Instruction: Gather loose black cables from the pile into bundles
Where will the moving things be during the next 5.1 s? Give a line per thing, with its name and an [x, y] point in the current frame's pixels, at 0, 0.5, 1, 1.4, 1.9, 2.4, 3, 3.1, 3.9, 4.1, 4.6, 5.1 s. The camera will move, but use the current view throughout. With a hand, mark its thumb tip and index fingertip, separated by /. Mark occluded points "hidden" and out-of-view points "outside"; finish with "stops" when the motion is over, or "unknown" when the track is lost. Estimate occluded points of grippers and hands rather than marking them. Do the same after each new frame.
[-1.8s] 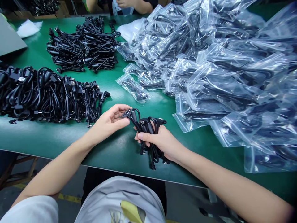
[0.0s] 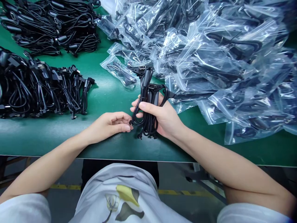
bunch of coiled black cables: [149, 104] [150, 101] [146, 115] [145, 116] [145, 115] [139, 120] [139, 124] [139, 123] [151, 103] [152, 103] [147, 104] [147, 119]
coiled black cable: hidden hidden [57, 91] [61, 89] [134, 116] [130, 121] [128, 123] [127, 123] [139, 104] [139, 102] [136, 104] hidden
left hand: [133, 127]/[130, 125] [131, 123]/[129, 125] [79, 92]/[65, 77] [65, 92]/[56, 75] [121, 106]/[116, 97] [119, 103]/[120, 102] [118, 107]/[117, 103] [118, 107]/[115, 102] [131, 121]/[130, 120] [137, 133]/[134, 129] [137, 133]/[134, 131] [86, 99]/[82, 86]
right hand: [137, 103]/[135, 103] [144, 100]/[139, 97] [134, 111]/[135, 109] [132, 113]/[131, 109] [131, 112]/[133, 110] [127, 120]/[127, 117] [126, 127]/[125, 119] [126, 126]/[124, 116] [139, 101]/[139, 96] [140, 100]/[141, 94] [137, 106]/[137, 99] [129, 118]/[134, 119]

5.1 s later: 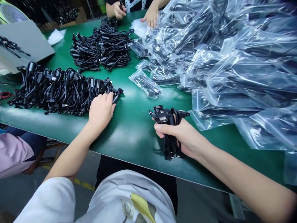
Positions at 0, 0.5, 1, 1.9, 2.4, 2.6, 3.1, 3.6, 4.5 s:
bunch of coiled black cables: [170, 129] [171, 128] [163, 132] [163, 131] [164, 134] [164, 132] [172, 125] [170, 124] [173, 121]
coiled black cable: [110, 99] [143, 113] [150, 120] [148, 121] [148, 120] [147, 118] [158, 110] [154, 110] [155, 112]
left hand: [115, 105]/[113, 95] [144, 107]/[141, 100] [148, 114]/[142, 110] [138, 104]/[137, 103] [137, 104]/[138, 102] [137, 104]/[138, 102] [157, 133]/[152, 121] [154, 128]/[149, 123] [152, 129]/[150, 137]
right hand: [152, 126]/[156, 127] [154, 124]/[149, 113] [150, 126]/[147, 125] [149, 126]/[148, 125] [148, 127]/[148, 126] [148, 126]/[148, 126] [160, 116]/[158, 114] [159, 117]/[158, 113] [163, 117]/[160, 113]

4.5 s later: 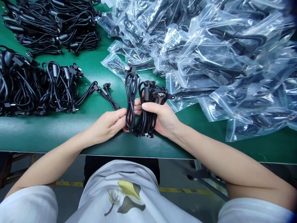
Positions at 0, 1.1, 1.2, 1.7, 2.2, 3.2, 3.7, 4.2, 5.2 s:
bunch of coiled black cables: [149, 108] [157, 103] [157, 102] [158, 101] [157, 102] [89, 43] [24, 30] [18, 29] hidden
coiled black cable: [131, 100] [148, 102] [148, 101] [150, 103] [150, 103] hidden hidden hidden hidden
coiled black cable: [110, 99] [110, 99] [110, 99] [110, 99] [110, 99] [101, 121] [110, 120] [117, 120] [127, 96]
left hand: [131, 119]/[130, 127] [140, 138]/[137, 129] [141, 138]/[136, 128] [126, 112]/[121, 107] [122, 108]/[120, 103] [111, 136]/[117, 124] unknown
right hand: [139, 105]/[137, 101] [149, 97]/[145, 93] [149, 96]/[146, 92] [153, 96]/[150, 89] [152, 95]/[149, 91] [70, 43]/[80, 41] [31, 46]/[14, 29] [35, 56]/[12, 25] [129, 109]/[127, 100]

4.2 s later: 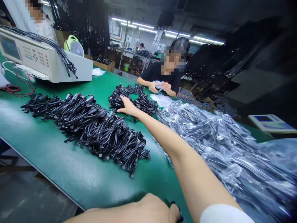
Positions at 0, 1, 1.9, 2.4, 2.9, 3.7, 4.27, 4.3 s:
coiled black cable: [176, 212] [205, 200] [202, 203] [193, 201] [196, 202] [201, 206] [204, 203] [205, 205]
left hand: outside/[174, 218] [195, 194]/[180, 180] [189, 189]/[182, 182] [186, 190]/[173, 182] [190, 193]/[175, 183] [188, 196]/[177, 181] [183, 191]/[177, 174] [183, 190]/[176, 174]
right hand: [118, 111]/[119, 96] [193, 209]/[184, 190] [187, 210]/[182, 206] [179, 209]/[177, 204] [180, 208]/[178, 204] [188, 208]/[178, 200] [190, 205]/[182, 199] [191, 205]/[182, 200]

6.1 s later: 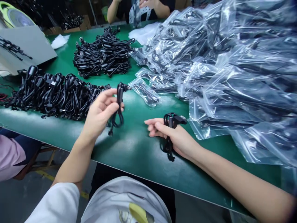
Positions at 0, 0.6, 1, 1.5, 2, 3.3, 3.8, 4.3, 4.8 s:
coiled black cable: [170, 133] [154, 140] [151, 144] [154, 141] [151, 142] [161, 143] [163, 142] [174, 126] [200, 120]
coiled black cable: [118, 108] [145, 123] [144, 126] [145, 124] [142, 125] [144, 127] [145, 129] [161, 124] [174, 116]
left hand: [121, 102]/[120, 93] [146, 122]/[140, 116] [144, 123]/[137, 115] [143, 123]/[137, 114] [143, 122]/[137, 112] [143, 124]/[137, 114] [142, 124]/[139, 115] [150, 137]/[149, 125] [153, 138]/[153, 138]
right hand: [153, 121]/[146, 122] [151, 141]/[145, 137] [151, 144]/[143, 131] [150, 141]/[142, 128] [149, 141]/[142, 126] [144, 137]/[146, 141] [146, 132]/[145, 141] [160, 114]/[158, 121] [179, 113]/[171, 115]

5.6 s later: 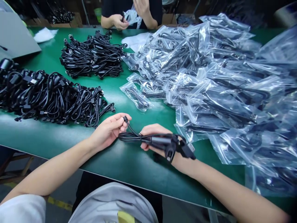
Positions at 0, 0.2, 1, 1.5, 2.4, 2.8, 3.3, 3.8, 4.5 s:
coiled black cable: [182, 147] [171, 156] [157, 165] [157, 164] [158, 166] [155, 165] [165, 140] [155, 158] [158, 158]
coiled black cable: [145, 139] [138, 156] [141, 152] [142, 153] [143, 152] [143, 154] [148, 160] [145, 157] [145, 158]
left hand: [128, 118]/[130, 119] [130, 123]/[133, 126] [136, 131]/[137, 132] [138, 134]/[139, 136] [138, 133]/[139, 135] [140, 138]/[139, 140] [141, 136]/[142, 139] [140, 136]/[140, 140] [141, 139]/[141, 141]
right hand: [149, 145]/[142, 136] [146, 146]/[138, 145] [147, 147]/[139, 145] [148, 148]/[139, 147] [149, 148]/[140, 145] [150, 148]/[140, 147] [147, 136]/[148, 138] [149, 144]/[139, 141] [147, 144]/[142, 144]

